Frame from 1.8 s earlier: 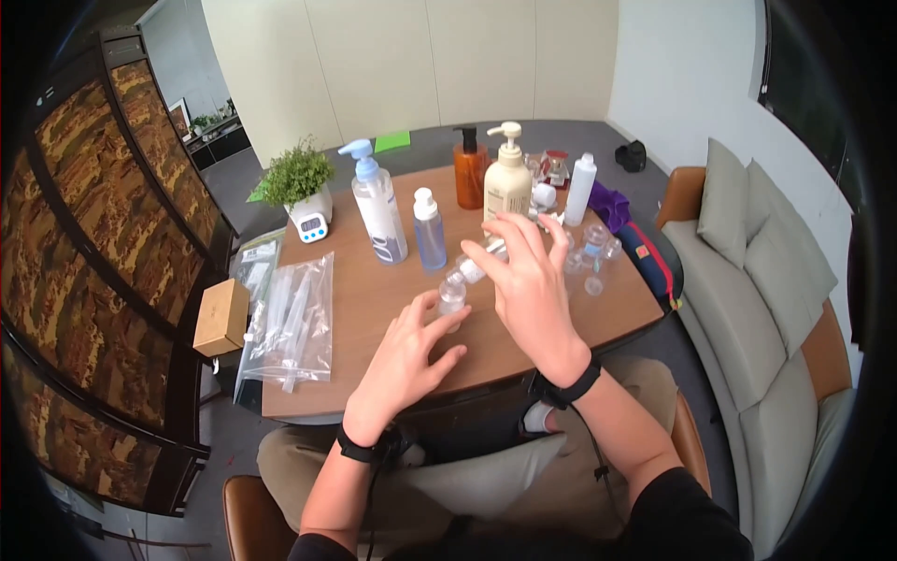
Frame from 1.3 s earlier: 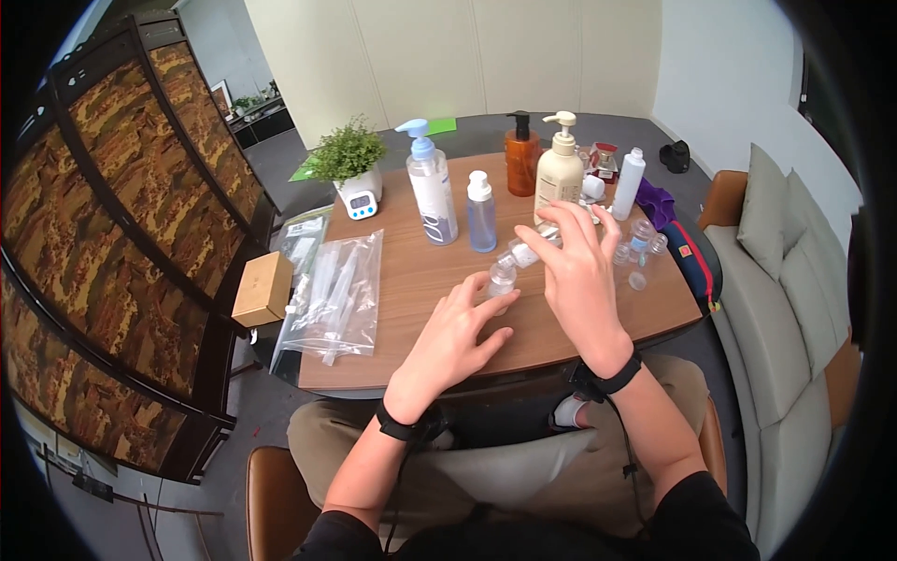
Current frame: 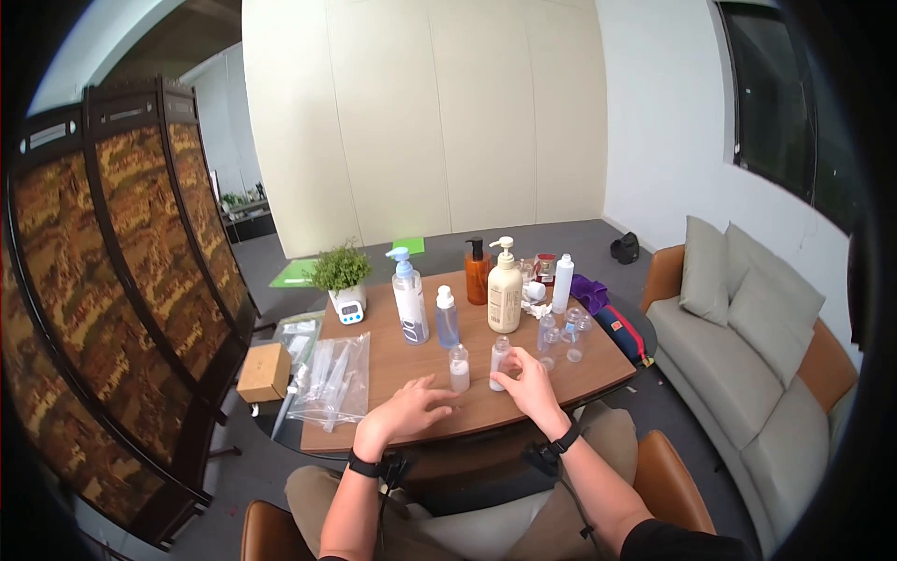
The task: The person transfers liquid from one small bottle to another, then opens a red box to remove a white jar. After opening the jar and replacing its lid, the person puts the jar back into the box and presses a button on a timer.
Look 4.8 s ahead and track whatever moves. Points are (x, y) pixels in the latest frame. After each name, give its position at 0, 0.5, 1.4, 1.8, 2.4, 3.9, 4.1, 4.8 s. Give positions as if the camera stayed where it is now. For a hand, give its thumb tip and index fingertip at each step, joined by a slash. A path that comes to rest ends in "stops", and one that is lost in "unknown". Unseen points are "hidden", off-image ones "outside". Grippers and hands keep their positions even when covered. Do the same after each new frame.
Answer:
small clear bottle with less white liquid: (500, 363) (496, 350) (476, 350) stops
left hand: (447, 412)/(455, 392) (430, 371)/(426, 369) (426, 344)/(411, 369) (426, 345)/(414, 370) (431, 346)/(417, 373) (437, 369)/(425, 386) (436, 372)/(424, 383) (435, 380)/(427, 381)
right hand: (492, 374)/(505, 355) (489, 362)/(498, 345) (476, 365)/(479, 345) (485, 364)/(481, 338) (495, 352)/(493, 361) (501, 366)/(496, 376) (497, 366)/(496, 379) (482, 360)/(507, 367)

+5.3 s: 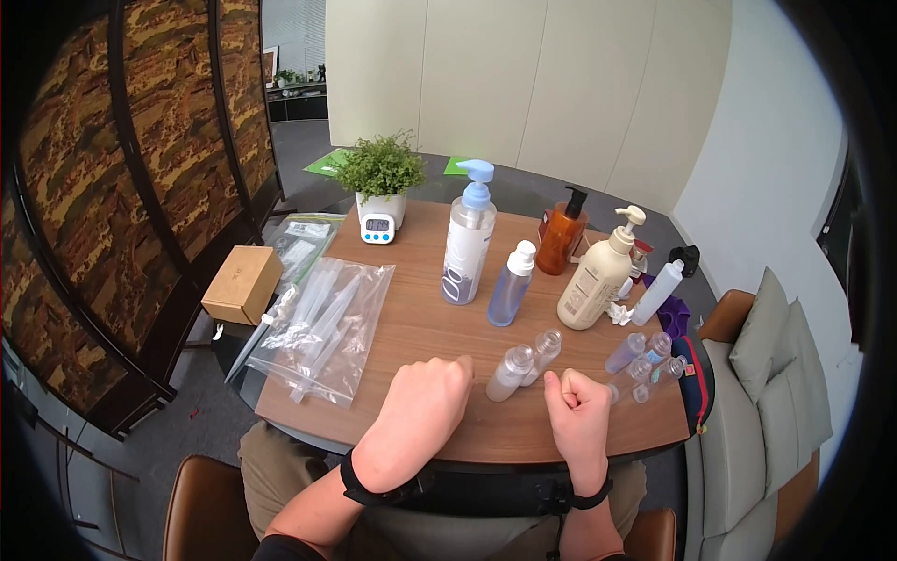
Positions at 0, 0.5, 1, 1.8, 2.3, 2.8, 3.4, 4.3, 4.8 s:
left hand: (467, 381)/(458, 384) (471, 379)/(451, 378) (388, 253)/(377, 261) (381, 241)/(358, 223) (379, 243)/(368, 223) (386, 243)/(368, 226) (382, 244)/(371, 225) (359, 230)/(372, 224) (359, 231)/(368, 222)
right hand: (547, 377)/(576, 405) (550, 372)/(565, 394) (595, 372)/(607, 394) (579, 374)/(593, 395) stops

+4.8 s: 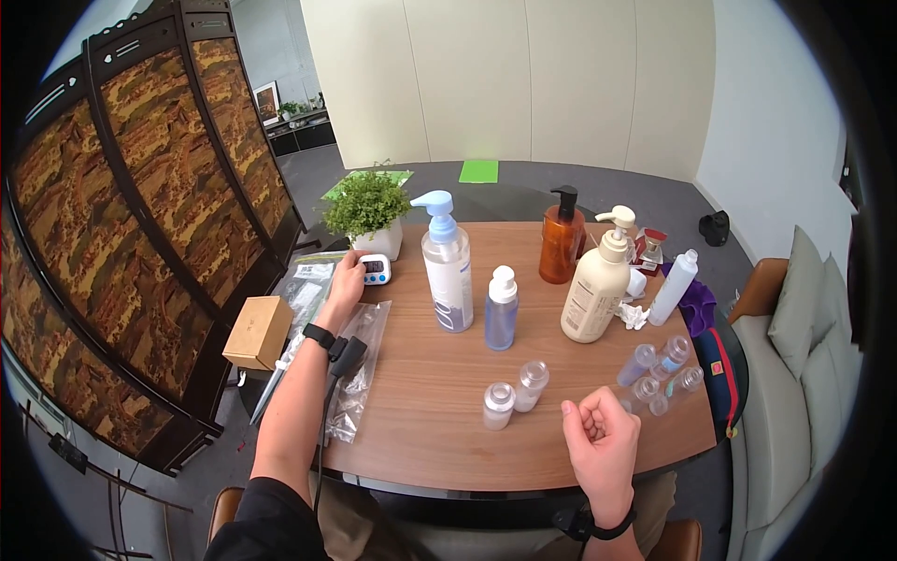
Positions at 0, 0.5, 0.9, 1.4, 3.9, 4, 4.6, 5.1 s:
left hand: (360, 266)/(368, 255) (368, 272)/(370, 251) (379, 278)/(373, 256) (382, 277)/(371, 255) (376, 278)/(374, 265) (376, 278)/(374, 265) (387, 281)/(376, 258) (382, 272)/(372, 255)

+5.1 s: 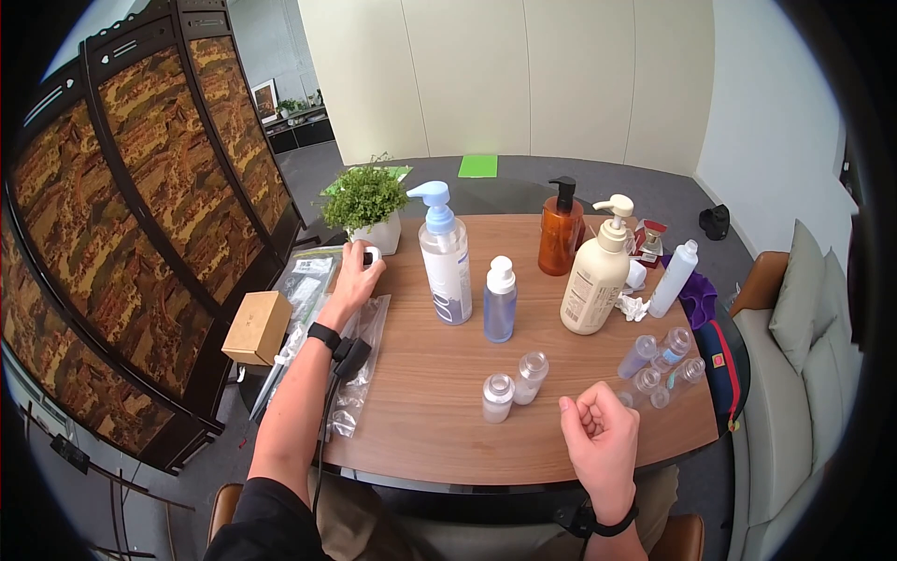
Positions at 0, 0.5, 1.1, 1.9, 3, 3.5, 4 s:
left hand: (381, 266)/(371, 248) (391, 276)/(369, 250) (377, 279)/(360, 246) (352, 266)/(354, 251) (364, 276)/(362, 254) stops

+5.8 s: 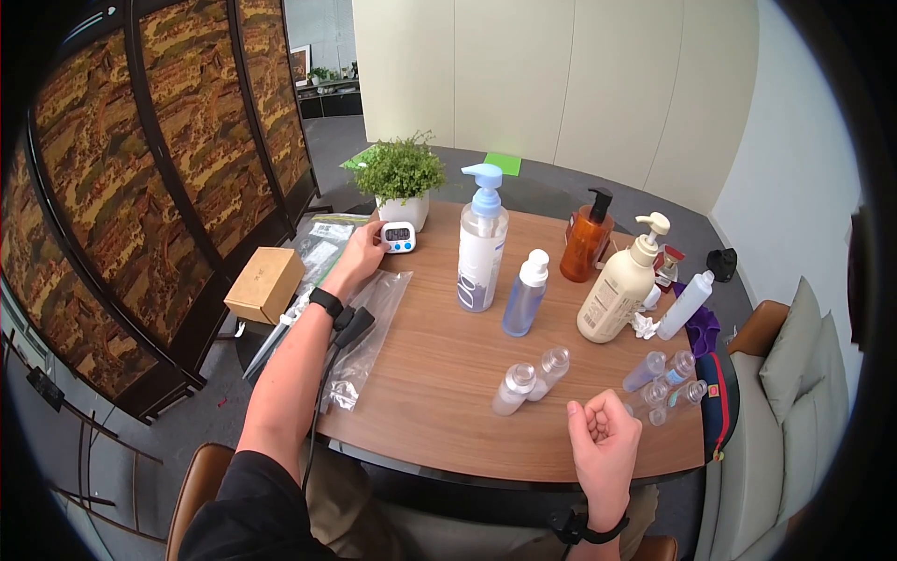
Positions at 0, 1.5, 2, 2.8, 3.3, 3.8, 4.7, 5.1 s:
left hand: (386, 246)/(387, 223) (376, 235)/(378, 222) (375, 224)/(368, 217) (405, 245)/(399, 221) (404, 246)/(400, 220) (402, 242)/(396, 219) (421, 337)/(428, 317) (436, 351)/(453, 311)
right hand: (571, 405)/(586, 427) (573, 404)/(586, 427) (574, 404)/(587, 427) (578, 403)/(592, 425) (578, 404)/(592, 426) (579, 405)/(594, 428) (587, 405)/(604, 391) (584, 385)/(600, 366)

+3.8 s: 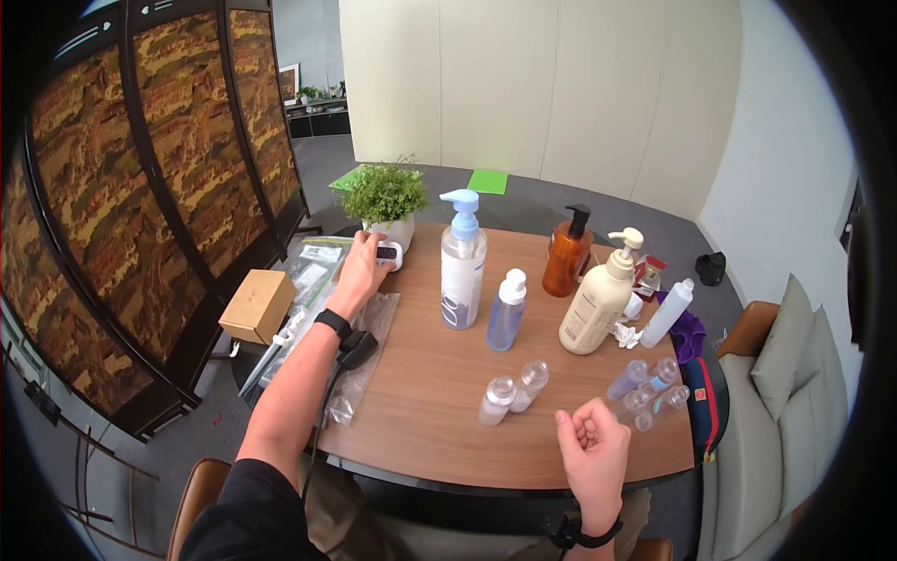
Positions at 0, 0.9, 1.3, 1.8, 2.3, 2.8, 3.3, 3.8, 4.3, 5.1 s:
small clear bottle with more white liquid: (496, 401) (496, 401) (496, 401) (496, 401) (496, 401) (498, 399) (507, 410) (522, 416) (544, 410) (576, 384)
small clear bottle with less white liquid: (528, 386) (528, 386) (528, 386) (528, 386) (528, 386) (528, 386) (528, 386) (528, 386) (528, 386) (504, 386)
left hand: (389, 264)/(382, 241) (406, 355)/(412, 336) (420, 367)/(436, 330) (450, 395)/(450, 373) (475, 427)/(477, 386) (489, 422)/(480, 393) (498, 432)/(485, 407) (514, 439)/(502, 407) (501, 405)/(492, 363) (507, 405)/(493, 374)
right hand: (559, 414)/(575, 436) (561, 414)/(578, 400) (562, 395)/(577, 377) (554, 398)/(573, 356) (525, 410)/(545, 369) (523, 401)/(538, 377) (529, 421)/(544, 395) (516, 435)/(538, 405) (536, 421)/(561, 396) (560, 394)/(582, 365)

